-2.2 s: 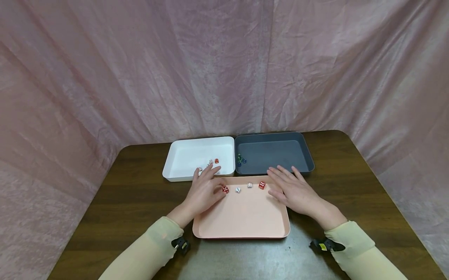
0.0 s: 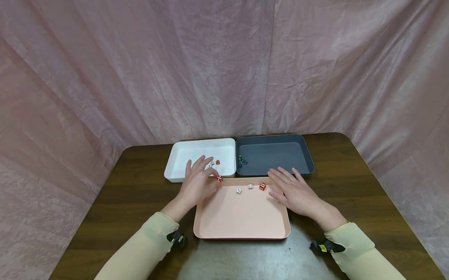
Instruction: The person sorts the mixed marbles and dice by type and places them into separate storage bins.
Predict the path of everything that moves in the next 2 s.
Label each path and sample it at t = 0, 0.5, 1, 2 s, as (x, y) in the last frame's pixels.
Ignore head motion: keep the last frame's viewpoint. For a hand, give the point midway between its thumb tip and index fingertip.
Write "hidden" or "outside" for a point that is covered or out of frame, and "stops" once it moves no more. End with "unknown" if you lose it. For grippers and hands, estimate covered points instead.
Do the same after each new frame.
large red die: (220, 178) (217, 169) (213, 163) (211, 155)
left hand: (216, 181) (213, 171) (209, 165) (208, 156)

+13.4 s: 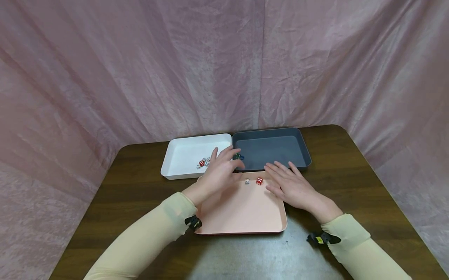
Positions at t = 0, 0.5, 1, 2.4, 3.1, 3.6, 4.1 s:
white die: (247, 181) (247, 181) (247, 181) (247, 184) (246, 183) (240, 172) hidden
left hand: (240, 172) (245, 181) (246, 182) (244, 185) (244, 183) (237, 175) unknown

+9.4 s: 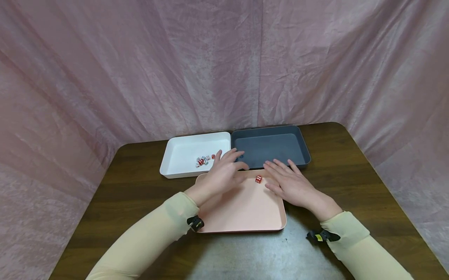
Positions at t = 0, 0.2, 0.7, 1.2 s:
left hand: (244, 173) (248, 175) (254, 177) unknown

